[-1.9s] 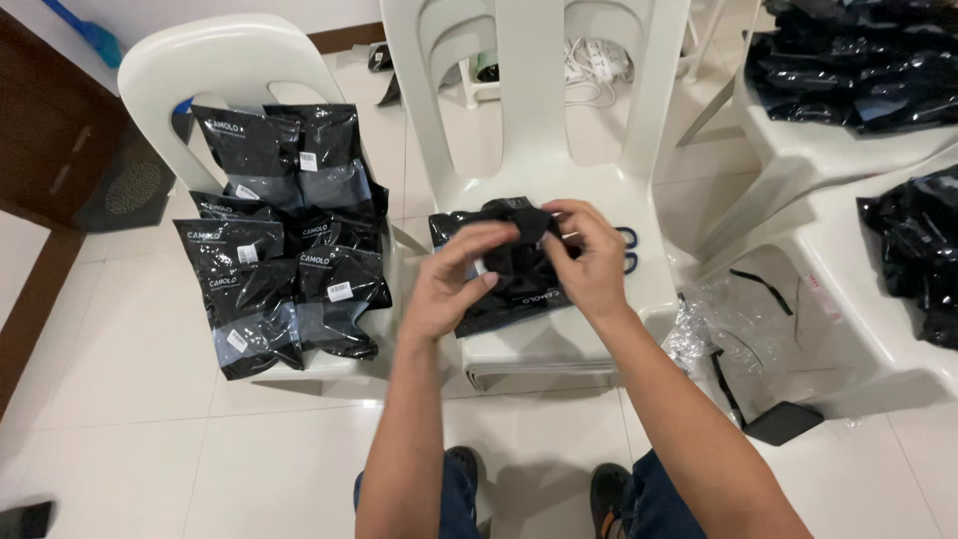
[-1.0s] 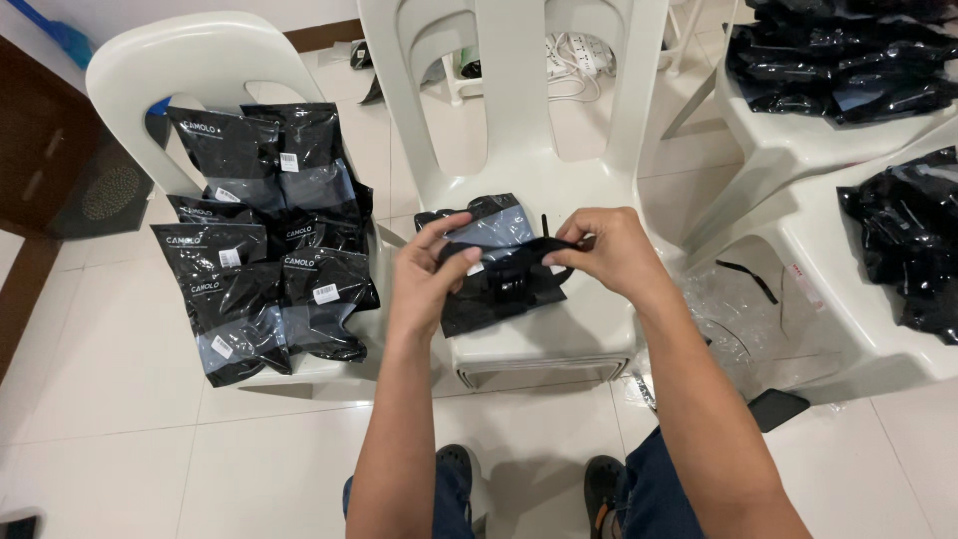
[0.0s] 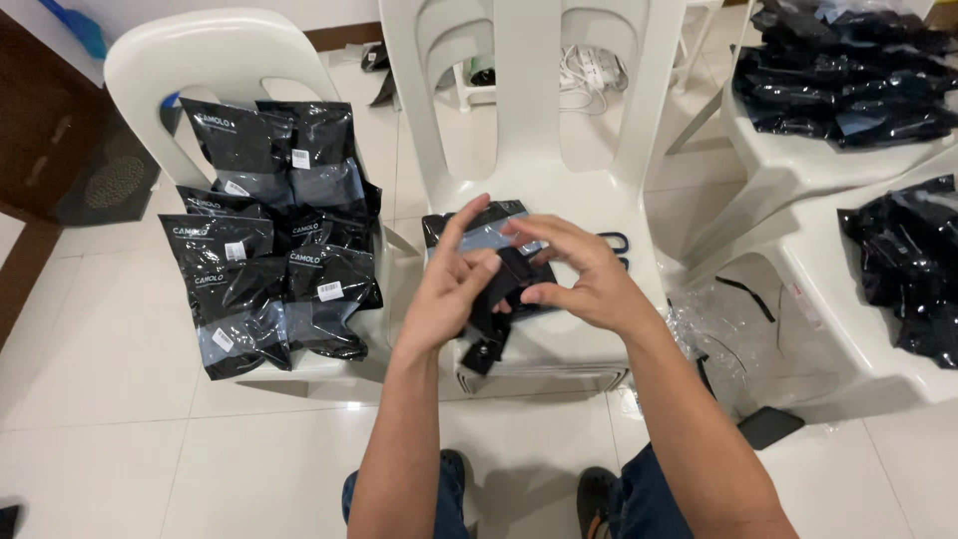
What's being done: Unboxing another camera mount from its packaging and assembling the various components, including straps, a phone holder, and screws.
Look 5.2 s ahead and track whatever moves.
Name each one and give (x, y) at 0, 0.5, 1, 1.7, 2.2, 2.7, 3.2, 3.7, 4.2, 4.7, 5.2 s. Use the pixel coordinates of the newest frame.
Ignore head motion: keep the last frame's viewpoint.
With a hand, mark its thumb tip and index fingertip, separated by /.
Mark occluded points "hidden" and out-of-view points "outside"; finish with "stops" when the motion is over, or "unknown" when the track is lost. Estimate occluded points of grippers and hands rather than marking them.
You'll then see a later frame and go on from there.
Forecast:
black elastic head strap with mount: (497, 304) (512, 302) (529, 300) (486, 272) (530, 250) (535, 243) (550, 245) (533, 298) (541, 307) (488, 285) (496, 260)
left hand: (495, 261)/(482, 198) (504, 257)/(502, 220) (495, 258)/(502, 240) (481, 240)/(475, 262) (475, 273)/(501, 266) (477, 259)/(472, 231) (542, 288)/(503, 211) (567, 297)/(545, 240) (538, 287)/(535, 244) (485, 245)/(480, 222) (465, 245)/(455, 223)
right hand: (516, 300)/(509, 224) (531, 295)/(517, 249) (538, 286)/(531, 229) (501, 276)/(508, 235) (571, 218)/(571, 228) (588, 220)/(600, 235) (549, 250)/(562, 226) (549, 259)/(547, 252) (558, 273)/(546, 254) (524, 262)/(525, 246) (527, 254)/(536, 240)

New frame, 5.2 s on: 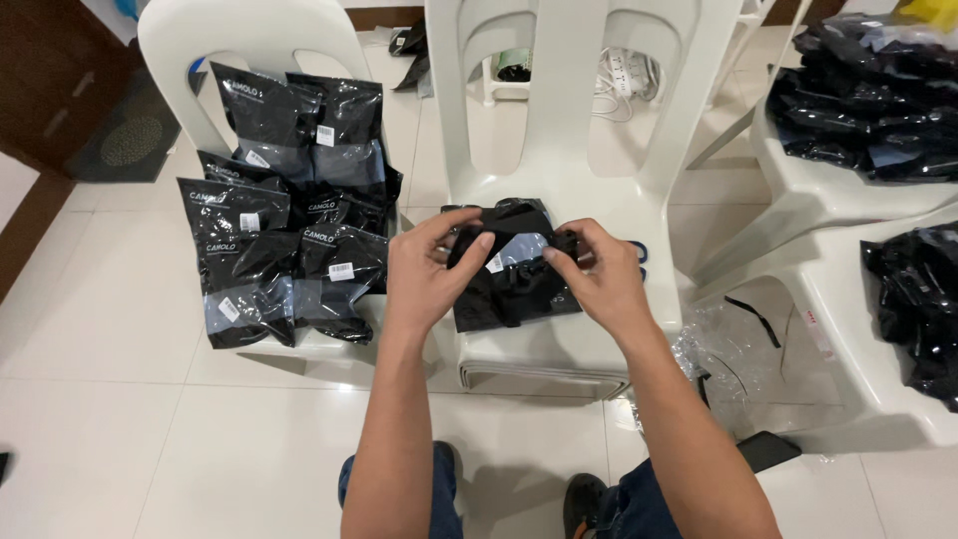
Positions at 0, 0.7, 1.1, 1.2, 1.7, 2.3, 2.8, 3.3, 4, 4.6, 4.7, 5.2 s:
black elastic head strap with mount: (516, 255) (566, 281) (549, 291) (542, 296) (540, 284) (562, 244) (565, 297) (570, 260) (523, 242) (548, 243) (538, 236) (558, 259)
left hand: (489, 236)/(480, 213) (556, 269)/(529, 226) (527, 252)/(541, 237) (523, 251)/(540, 239) (500, 242)/(514, 228) (515, 263)/(515, 240) (537, 257)/(545, 248) (539, 290)/(528, 229) (456, 258)/(453, 216) (494, 281)/(497, 223) (470, 266)/(474, 215) (516, 292)/(518, 245)
right hand: (548, 252)/(558, 239) (556, 252)/(552, 230) (552, 264)/(551, 240) (563, 252)/(551, 248) (578, 249)/(565, 249) (636, 216)/(635, 209) (579, 254)/(574, 250) (615, 225)/(612, 219) (617, 220)/(618, 217) (625, 214)/(627, 216) (629, 217)/(631, 218) (608, 229)/(618, 228)

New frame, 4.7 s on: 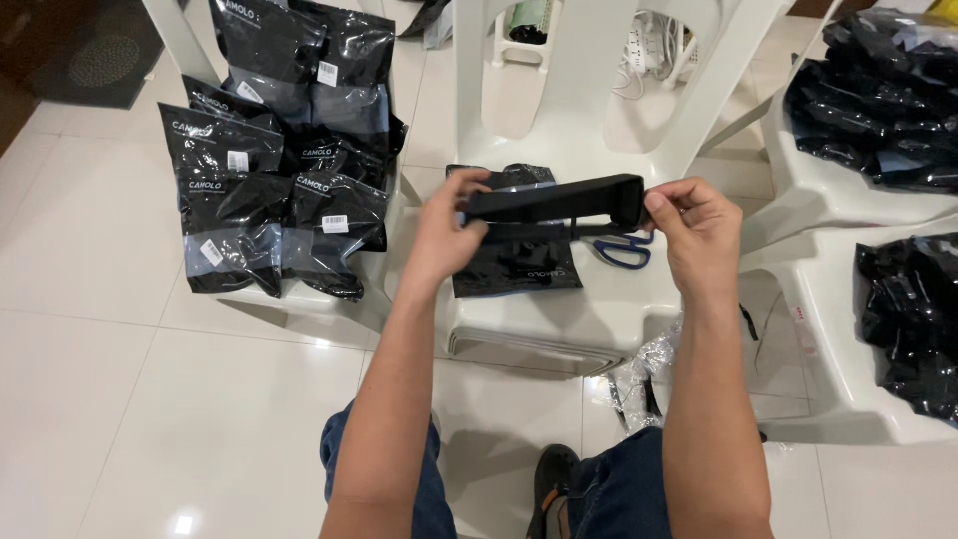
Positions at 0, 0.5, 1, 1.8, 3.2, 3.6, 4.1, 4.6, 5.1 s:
black elastic head strap with mount: (554, 204) (571, 230) (625, 250) (614, 265) (500, 191) (465, 190) (483, 187) (529, 194) (571, 241)
left hand: (478, 228)/(489, 174) (521, 260)/(529, 211) (635, 270)/(619, 270) (592, 234)/(593, 228) (432, 194)/(427, 142) (450, 110)/(441, 92) (483, 127)/(494, 92) (550, 154)/(548, 130) (551, 193)/(548, 177)
right hand: (650, 193)/(652, 194) (630, 203)/(641, 202) (619, 216)/(631, 218) (647, 199)/(654, 207) (558, 217)/(588, 212) (475, 279)/(488, 280) (540, 250)/(551, 216) (510, 246)/(551, 192) (617, 203)/(627, 177)

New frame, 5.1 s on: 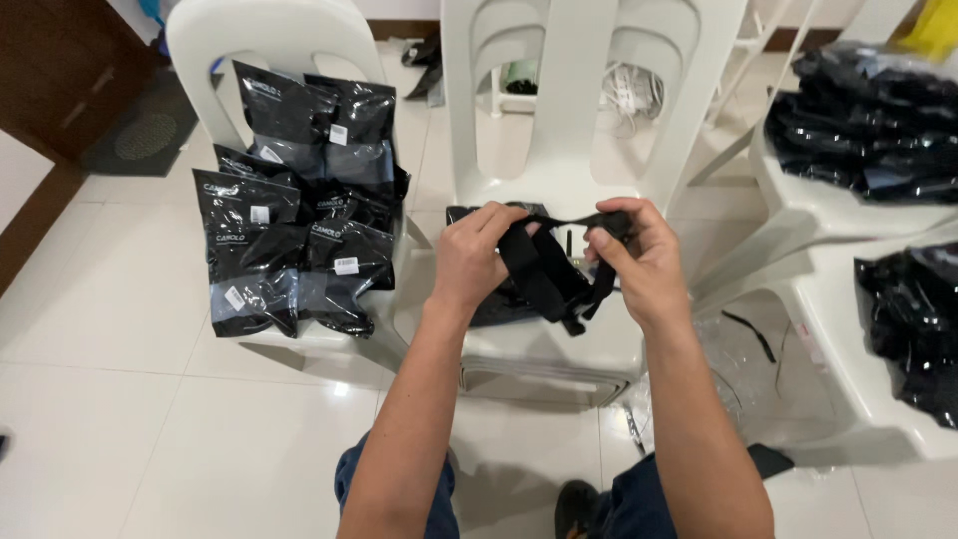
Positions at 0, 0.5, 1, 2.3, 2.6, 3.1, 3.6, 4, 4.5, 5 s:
black elastic head strap with mount: (557, 269) (517, 251) (529, 242) (531, 226) (533, 223) (519, 222) (478, 223) (442, 205) (474, 219) (507, 205)
small black mount adapter: hidden hidden hidden hidden hidden hidden (537, 271) (532, 264) (541, 230) (548, 234)
left hand: (535, 227)/(530, 213) (484, 194)/(494, 224) (459, 190)/(521, 180) (462, 201)/(459, 213) (497, 204)/(512, 213) (533, 233)/(520, 193) (483, 228)/(459, 191) (470, 215)/(424, 172) (486, 208)/(469, 189) (518, 218)/(522, 201)
right hand: (595, 233)/(602, 209) (564, 267)/(559, 234) (554, 228)/(531, 225) (605, 224)/(595, 226) (592, 225)/(576, 219) (563, 236)/(547, 221) (533, 273)/(530, 255) (530, 272)/(523, 253) (558, 219)/(541, 215) (565, 228)/(540, 212)

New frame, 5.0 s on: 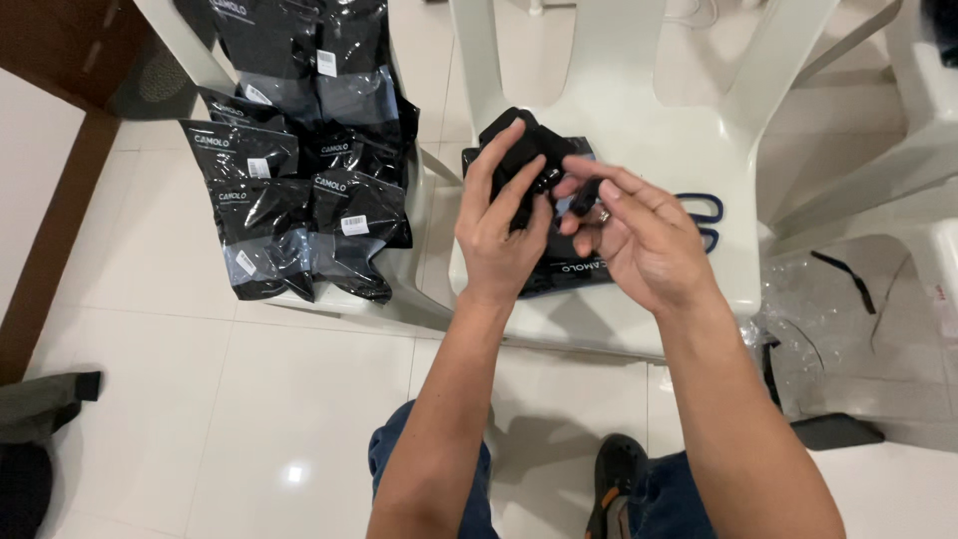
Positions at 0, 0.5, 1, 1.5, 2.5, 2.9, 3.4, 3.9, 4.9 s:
black elastic head strap with mount: (524, 160) (498, 191) (430, 246) (457, 222) (399, 296) (508, 270) (545, 259) (551, 196) (484, 168)
small black mount adapter: (584, 196) (604, 176) (617, 180) (600, 193) (570, 199) (610, 209) (618, 194) (673, 168) (638, 179)
left hand: (541, 177)/(543, 156) (544, 178)/(538, 148) (558, 227)/(497, 166) (547, 192)/(512, 120) (559, 252)/(504, 140) (563, 259)/(497, 134) (496, 212)/(498, 130) (560, 183)/(541, 115) (587, 263)/(586, 230)
right hand: (607, 188)/(573, 163) (595, 200)/(602, 140) (593, 186)/(615, 153) (576, 206)/(587, 160) (597, 208)/(597, 185) (600, 224)/(639, 199) (639, 185)/(626, 185) (702, 166)/(692, 135) (661, 169)/(646, 159)

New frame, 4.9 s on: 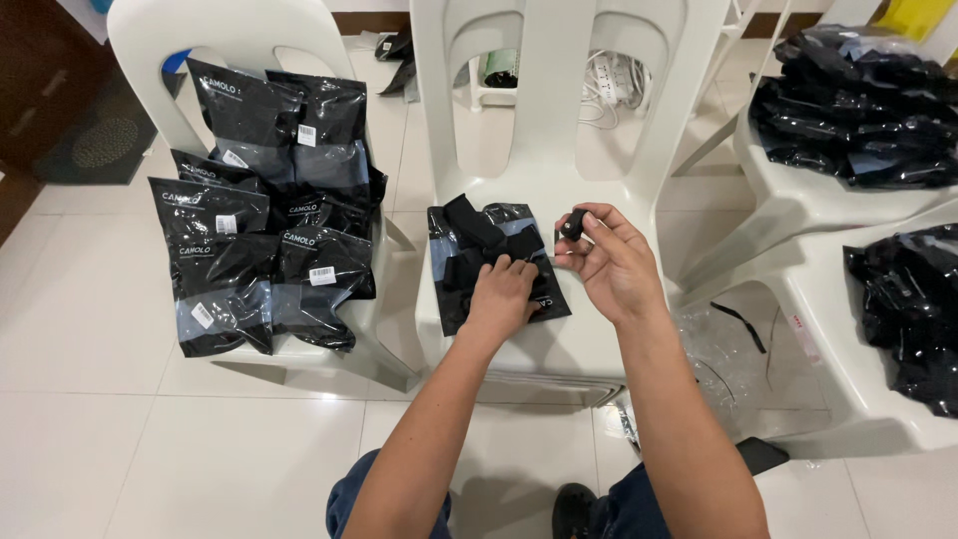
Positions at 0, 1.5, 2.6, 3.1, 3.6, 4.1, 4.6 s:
small black mount adapter: (573, 226) (580, 220) (585, 231) (592, 243) (607, 247) (588, 235) (572, 248)
black phone holder clamp: (516, 284) (520, 218) (534, 222) (549, 225) (561, 231) (536, 226) (521, 232)
left hand: (534, 306)/(532, 278) (519, 225)/(532, 233) (554, 227)/(548, 232) (563, 228)/(567, 241) (575, 235)/(582, 247) (550, 229)/(556, 239) (536, 235)/(541, 245)
right hand: (589, 218)/(578, 212) (588, 226)/(603, 198) (601, 219)/(591, 217) (614, 234)/(603, 227) (634, 236)/(618, 241) (586, 244)/(601, 227) (581, 248)/(577, 230)

